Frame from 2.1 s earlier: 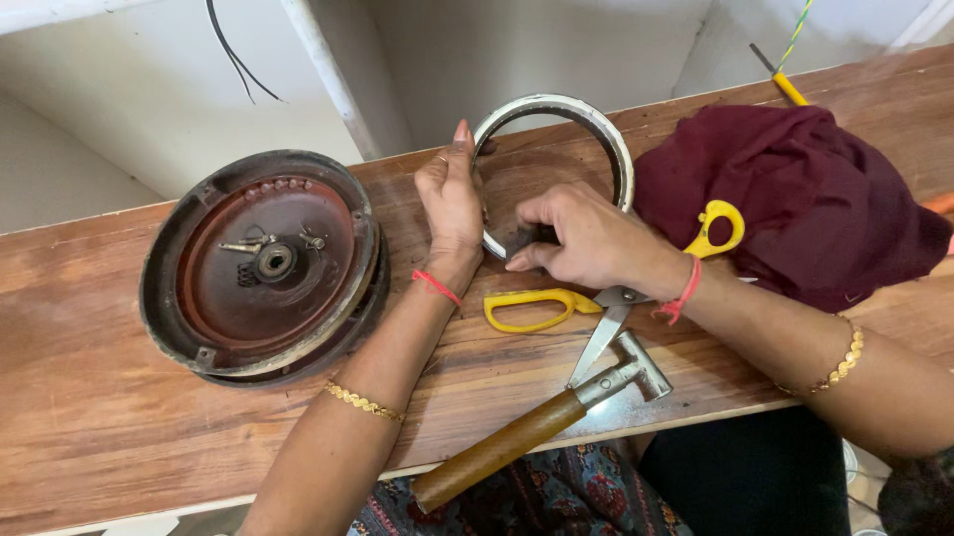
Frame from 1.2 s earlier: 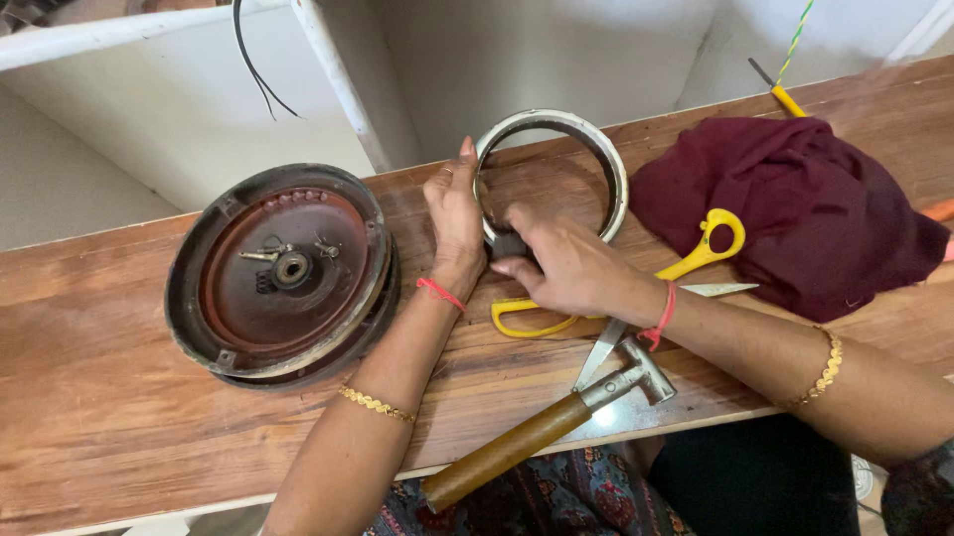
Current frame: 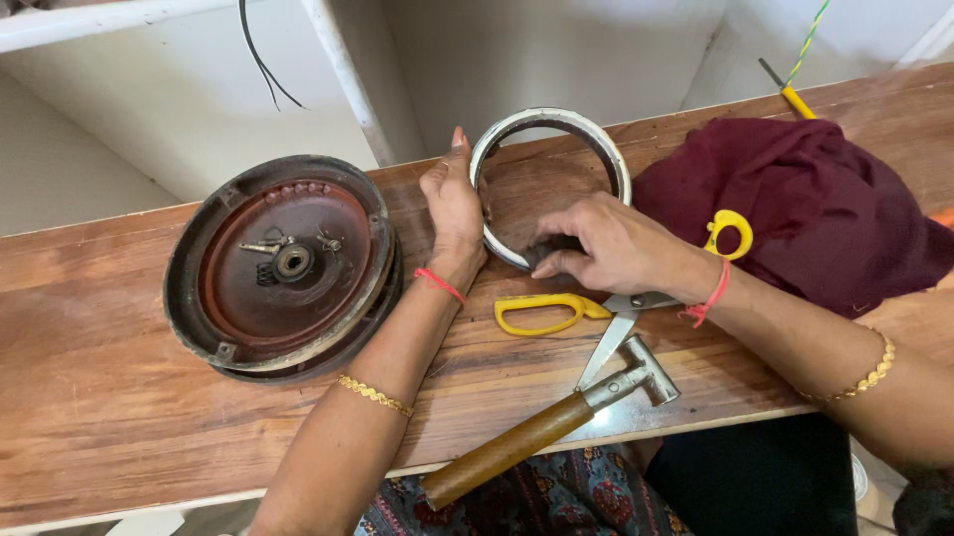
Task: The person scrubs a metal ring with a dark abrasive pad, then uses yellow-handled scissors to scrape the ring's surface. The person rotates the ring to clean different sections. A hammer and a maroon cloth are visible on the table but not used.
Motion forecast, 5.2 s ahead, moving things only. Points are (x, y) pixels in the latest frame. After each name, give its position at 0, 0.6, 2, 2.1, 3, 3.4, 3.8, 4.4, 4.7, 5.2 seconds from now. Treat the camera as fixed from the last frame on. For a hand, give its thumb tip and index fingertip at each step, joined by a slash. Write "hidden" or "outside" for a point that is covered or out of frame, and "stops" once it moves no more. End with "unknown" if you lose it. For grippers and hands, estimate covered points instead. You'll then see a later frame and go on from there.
dark abrasive pad: (547, 250) (555, 248) (560, 248) (551, 248) (521, 239) (558, 220) (550, 234) (549, 234) (545, 235) (526, 230)
left hand: (458, 133)/(477, 174) (469, 134)/(492, 163) (445, 119)/(481, 164) (441, 130)/(468, 164) (454, 137)/(487, 168) (463, 135)/(503, 157) (465, 136)/(504, 153) (467, 137)/(495, 167) (466, 138)/(499, 161) (463, 144)/(489, 171)
right hand: (548, 274)/(549, 253) (543, 278)/(572, 257) (548, 277)/(564, 266) (538, 278)/(556, 266) (510, 257)/(533, 250) (540, 235)/(553, 229) (534, 256)/(523, 242) (528, 258)/(527, 244) (519, 257)/(532, 250) (510, 244)/(531, 244)

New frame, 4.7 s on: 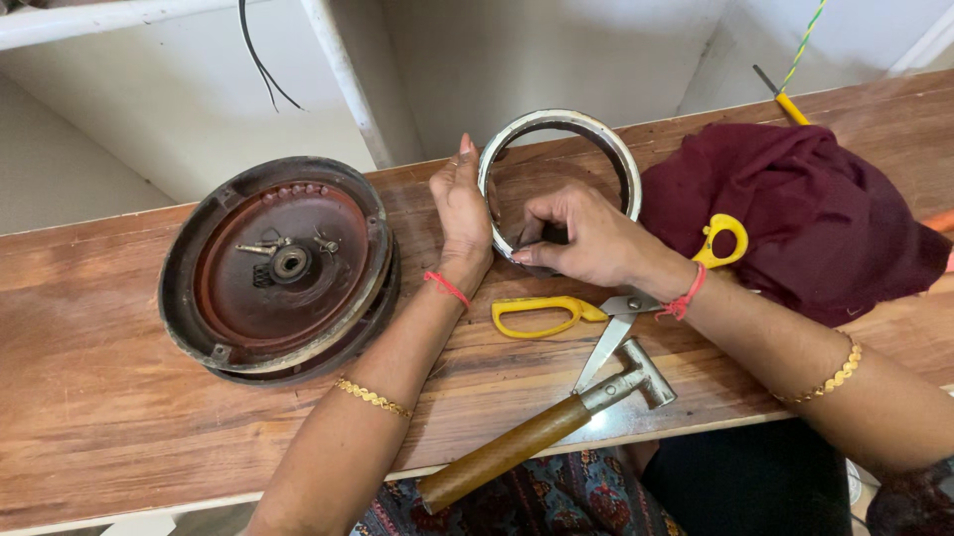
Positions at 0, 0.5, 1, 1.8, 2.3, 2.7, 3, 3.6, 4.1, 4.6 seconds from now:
metal ring with white rim: (559, 191) (560, 190) (560, 189) (564, 192) (551, 215) (548, 184) (555, 185) stops
dark abrasive pad: (543, 238) (524, 233) (522, 234) (555, 246) (593, 253) (573, 222) (555, 232) (550, 238) (523, 233) (525, 231)
right hand: (517, 260)/(530, 252) (508, 247)/(528, 247) (505, 243)/(526, 245) (541, 271)/(575, 250) (588, 291)/(589, 281) (552, 221)/(552, 217) (540, 246)/(533, 245) (530, 260)/(541, 246) (503, 245)/(522, 237) (504, 245)/(531, 238)

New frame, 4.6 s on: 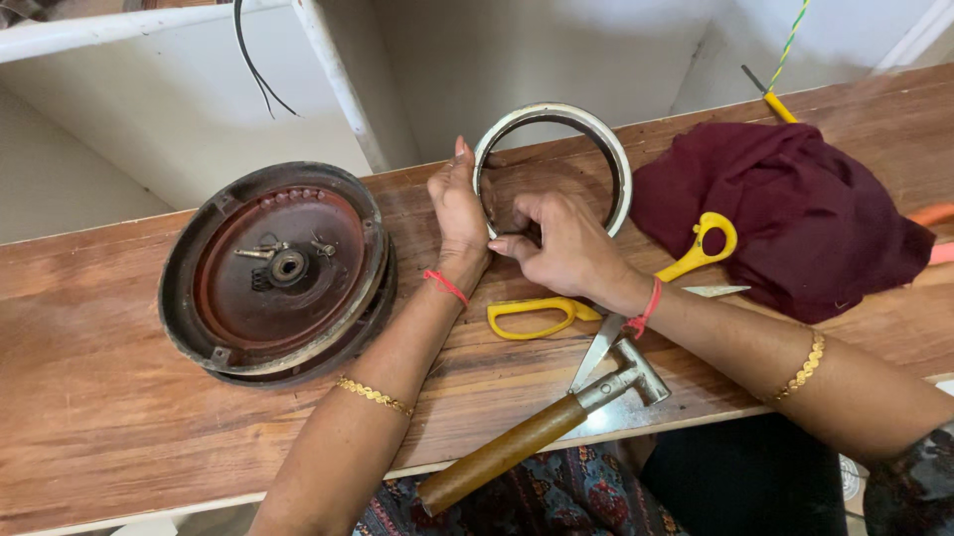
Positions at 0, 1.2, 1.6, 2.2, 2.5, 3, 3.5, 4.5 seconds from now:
metal ring with white rim: (552, 180) (550, 204) (548, 208) (538, 223) stops
dark abrasive pad: (517, 231) (563, 219) (552, 211) (543, 193) (546, 173) (536, 173) (538, 192) (536, 195)
left hand: (458, 139)/(483, 170) (490, 143)/(497, 171) (491, 147)/(500, 169) (491, 190)/(469, 189) (524, 167)/(502, 162) (512, 184)/(522, 167) (523, 186)/(521, 157) (525, 192)/(523, 171)
right hand: (497, 245)/(523, 238) (543, 197)/(537, 206) (545, 204)/(532, 200) (552, 184)/(547, 162) (561, 173)/(561, 138) (565, 163)/(569, 131) (547, 198)/(539, 182) (542, 204)/(536, 175)

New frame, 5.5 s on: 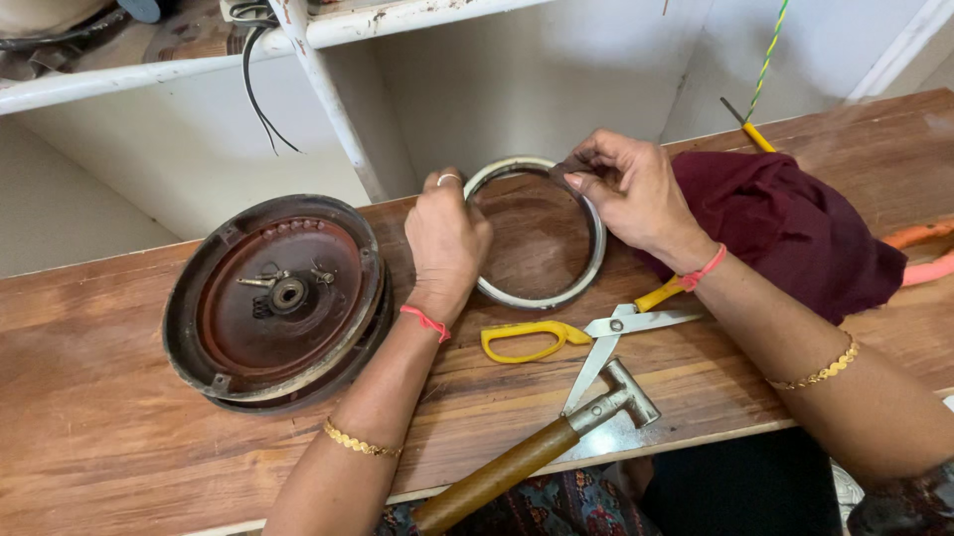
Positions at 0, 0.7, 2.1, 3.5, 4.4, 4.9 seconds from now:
metal ring with white rim: (531, 232) (517, 196) (527, 193) (521, 187) (527, 183) (522, 190)
dark abrasive pad: (569, 174) (540, 248) (523, 248) (510, 253) (510, 252) (529, 211)
left hand: (471, 202)/(461, 195) (521, 181)/(466, 117) (466, 175)/(478, 228) (466, 179)/(481, 227) (471, 181)/(490, 225) (478, 169)/(490, 214)
right hand: (565, 178)/(566, 170) (574, 259)/(546, 250) (557, 263)/(531, 245) (537, 267)/(512, 257) (548, 283)/(512, 262) (568, 261)/(528, 220)

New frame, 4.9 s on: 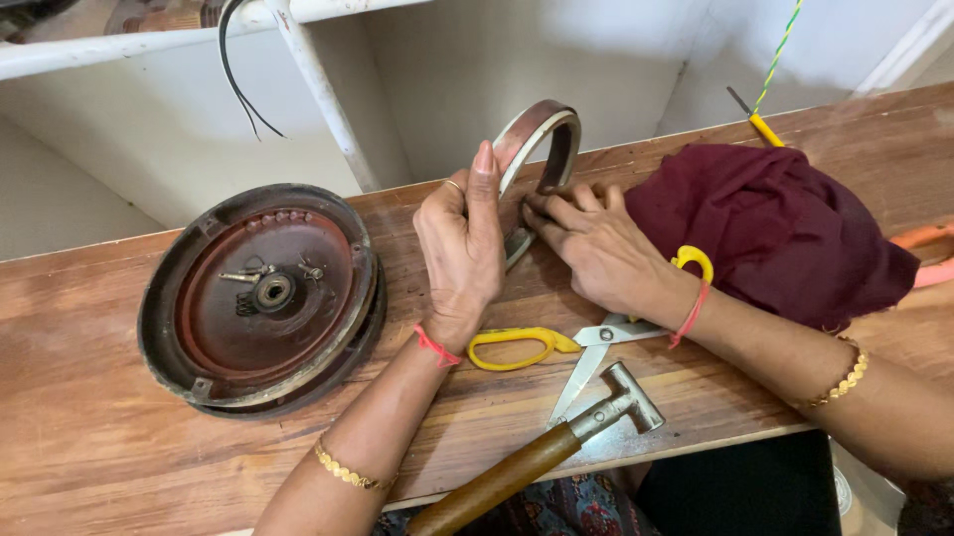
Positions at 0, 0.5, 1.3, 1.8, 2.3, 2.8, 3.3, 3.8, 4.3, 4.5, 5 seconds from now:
dark abrasive pad: (534, 205) (517, 246) (547, 188) (540, 199) (530, 217) (532, 208) (533, 200) (532, 205) (531, 210) (504, 257) (501, 258)
left hand: (483, 162)/(494, 210) (496, 175)/(519, 180) (505, 169)/(520, 188) (503, 161)/(517, 187) (506, 149)/(505, 203) (521, 174)/(509, 212) (463, 161)/(480, 218) (493, 162)/(498, 218) (465, 149)/(471, 212) stops
right hand: (574, 258)/(532, 215) (553, 285)/(508, 254) (566, 222)/(545, 188) (566, 245)/(539, 207) (552, 260)/(531, 224) (543, 272)/(524, 246) (560, 242)/(537, 206) (558, 237)/(539, 209) (556, 241)/(533, 215) (526, 273)/(515, 260) (523, 271)/(506, 256)

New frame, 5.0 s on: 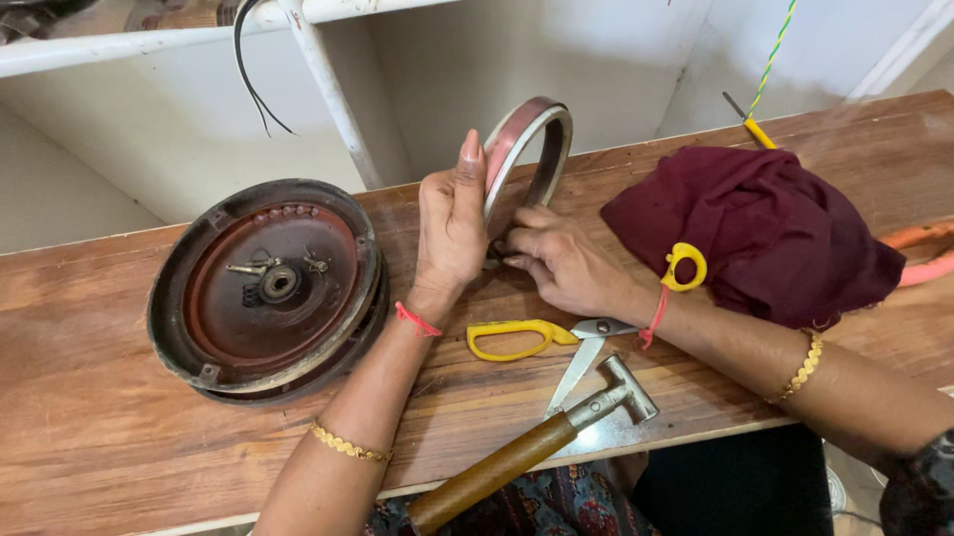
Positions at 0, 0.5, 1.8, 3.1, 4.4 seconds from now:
dark abrasive pad: (498, 250) (524, 217) (541, 206) (546, 220) (536, 205)
left hand: (467, 143)/(474, 207) (444, 156)/(461, 201) (458, 156)/(485, 209) stops
right hand: (519, 264)/(503, 249) (551, 233)/(530, 221) (558, 237)/(545, 216) (559, 226)/(545, 202) (551, 212)/(535, 198)

